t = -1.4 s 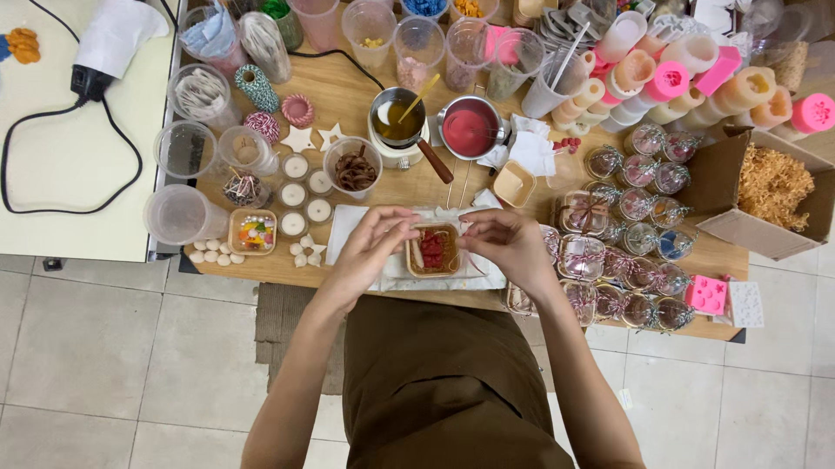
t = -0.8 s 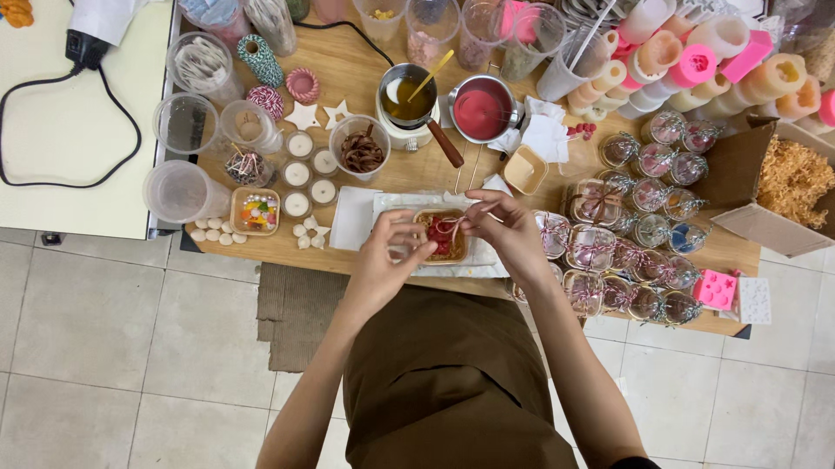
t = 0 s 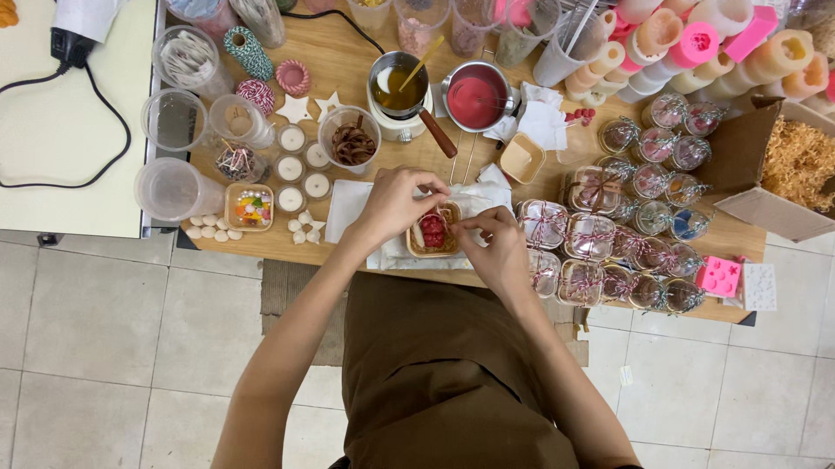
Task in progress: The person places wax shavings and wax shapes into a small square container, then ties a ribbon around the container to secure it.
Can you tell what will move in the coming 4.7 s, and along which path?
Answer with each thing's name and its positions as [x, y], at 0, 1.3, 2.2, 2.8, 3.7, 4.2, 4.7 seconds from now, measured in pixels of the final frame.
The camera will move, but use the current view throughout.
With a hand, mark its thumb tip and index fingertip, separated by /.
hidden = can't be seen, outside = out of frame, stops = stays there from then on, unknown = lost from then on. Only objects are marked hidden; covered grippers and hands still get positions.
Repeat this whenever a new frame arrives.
round brown tag: hidden hidden hidden hidden hidden [315, 164] [447, 232]
left hand: [444, 199]/[443, 194] [431, 211]/[424, 201] [357, 241]/[353, 234] [353, 242]/[351, 237] [235, 123]/[229, 120] [298, 189]/[299, 179] [417, 244]/[428, 234]
right hand: [455, 229]/[461, 221] [465, 241]/[467, 228] [436, 259]/[436, 250] [435, 269]/[429, 253] [468, 256]/[463, 243] [480, 239]/[473, 229] [465, 235]/[463, 224]

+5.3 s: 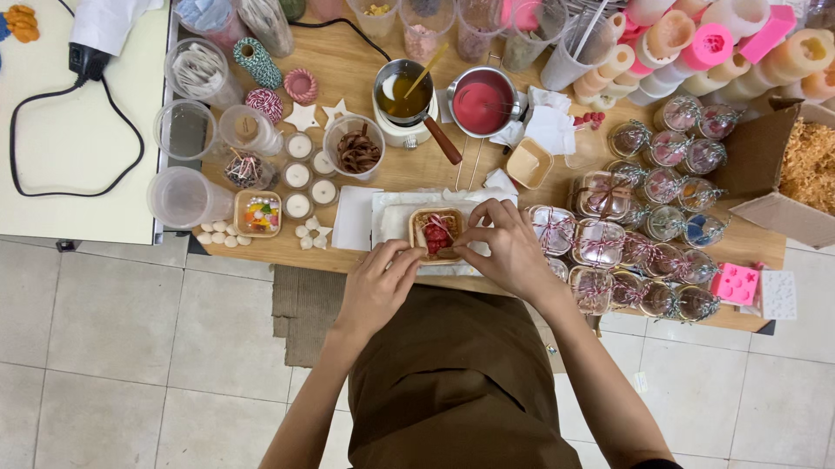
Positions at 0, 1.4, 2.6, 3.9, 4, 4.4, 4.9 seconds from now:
clear square plastic lid: hidden hidden hidden [467, 290] [466, 282] [432, 238] [416, 236]
left hand: [416, 265]/[419, 251] [447, 270]/[430, 199] [442, 255]/[412, 200] [450, 278]/[448, 244] [442, 274]/[438, 239] [388, 239]/[392, 228] [398, 249]/[400, 235]
right hand: [460, 253]/[462, 246] [465, 224]/[476, 224] [573, 164]/[578, 158] [471, 324]/[462, 252] [472, 317]/[467, 245] [445, 273]/[433, 210] [424, 267]/[410, 211]

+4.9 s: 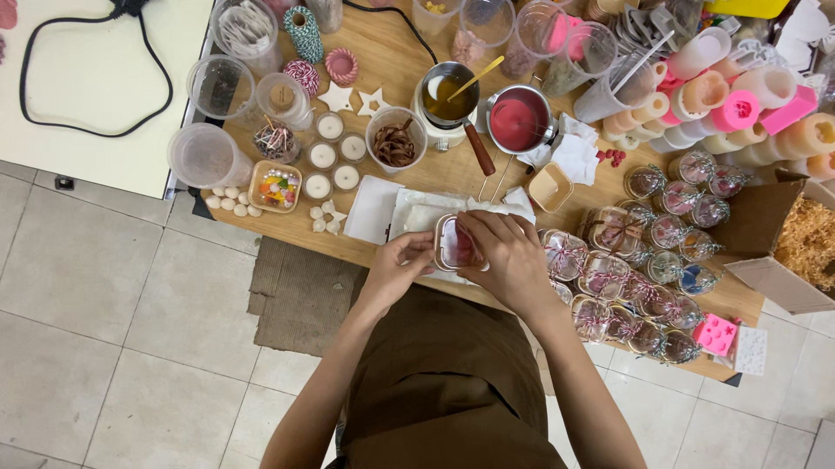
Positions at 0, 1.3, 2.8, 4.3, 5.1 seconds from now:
small square kraft container with wax shapes: [459, 244] [468, 242] [480, 243] stops
clear square plastic lid: [459, 241] [470, 239] [480, 242] stops
brown ribbon: hidden hidden [440, 135] [524, 189] [507, 273]
left hand: [433, 251]/[435, 237] [444, 264]/[438, 227] [447, 108]/[452, 98] [480, 195]/[488, 199] [438, 306]/[439, 312]
right hand: [463, 274]/[463, 216] [502, 266]/[498, 247] [425, 167]/[429, 124] [599, 96]/[562, 108] [611, 231]/[593, 263]

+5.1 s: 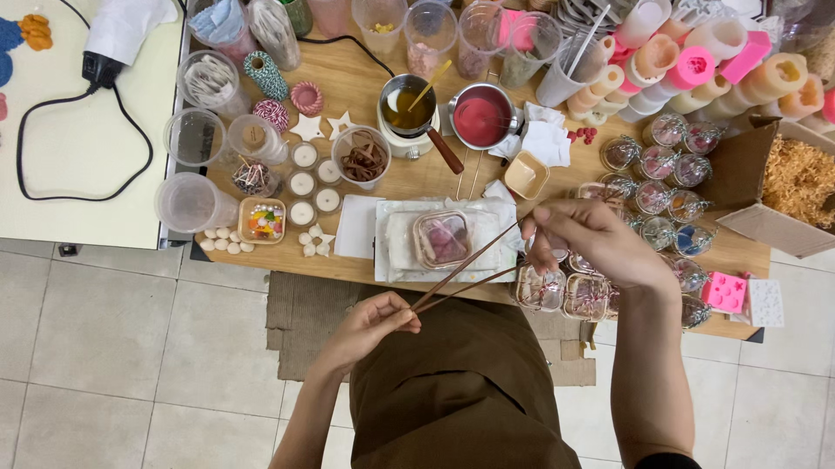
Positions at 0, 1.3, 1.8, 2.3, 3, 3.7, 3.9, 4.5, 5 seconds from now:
brown ribbon: [463, 268] [446, 287] [419, 266] hidden hidden [408, 244] [418, 243] [452, 239] [485, 235]
left hand: [409, 312]/[412, 317] [413, 303]/[407, 308] [418, 264]/[406, 242] [412, 251]/[411, 216] [412, 241]/[414, 222] [427, 284]/[414, 220] [427, 279]/[420, 216] [424, 270]/[411, 206] [386, 239]/[406, 245]
right hand: [544, 211]/[535, 244] [451, 293]/[458, 227] [475, 256]/[472, 217] [471, 250]/[462, 208] [474, 245]/[465, 222] [472, 274]/[468, 223] [469, 267]/[468, 221] [471, 259]/[469, 227] [507, 245]/[504, 233]

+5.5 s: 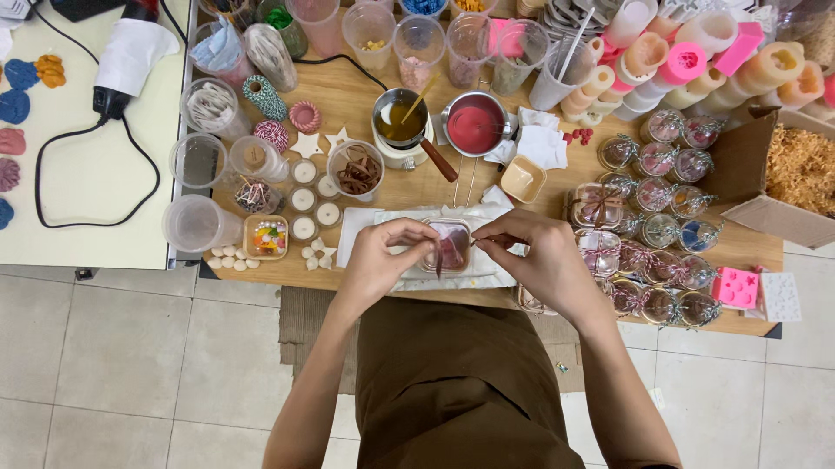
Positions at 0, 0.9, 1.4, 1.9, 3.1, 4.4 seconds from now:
brown ribbon: [440, 254] [454, 240] [461, 238] [457, 248] [445, 242] [441, 243]
left hand: [432, 248]/[434, 238] [460, 247]/[466, 232] [451, 244]/[456, 235] [446, 250]/[443, 244] [429, 279]/[423, 281] [413, 266]/[412, 272]
right hand: [484, 247]/[479, 234] [479, 250]/[465, 232] [472, 241]/[472, 232] [476, 226]/[464, 196] [463, 234]/[451, 221] [454, 243]/[458, 236]

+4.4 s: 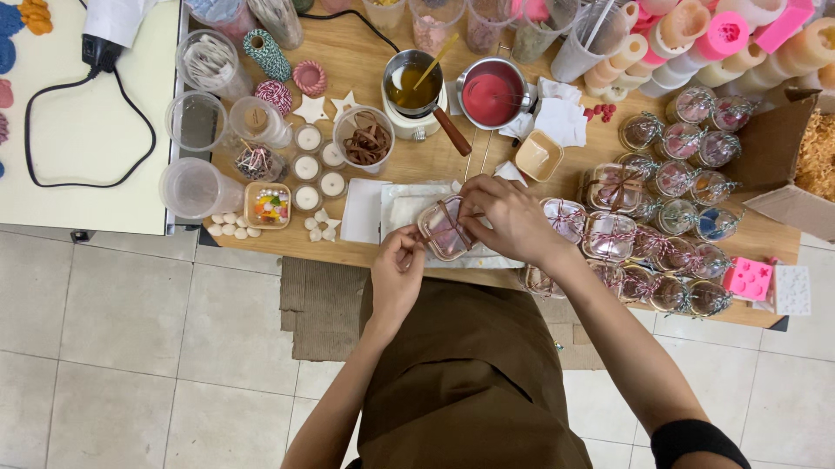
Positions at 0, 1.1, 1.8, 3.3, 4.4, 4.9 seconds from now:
left hand: [420, 245]/[418, 251] [442, 234]/[433, 217] [442, 255]/[440, 244] [453, 237]/[452, 230] [454, 242]/[453, 236] [453, 236]/[455, 240]
right hand: [466, 224]/[470, 217] [461, 220]/[466, 213] [465, 217]/[473, 213] [467, 230]/[472, 222] [469, 211]/[458, 197] [465, 235]/[462, 226]

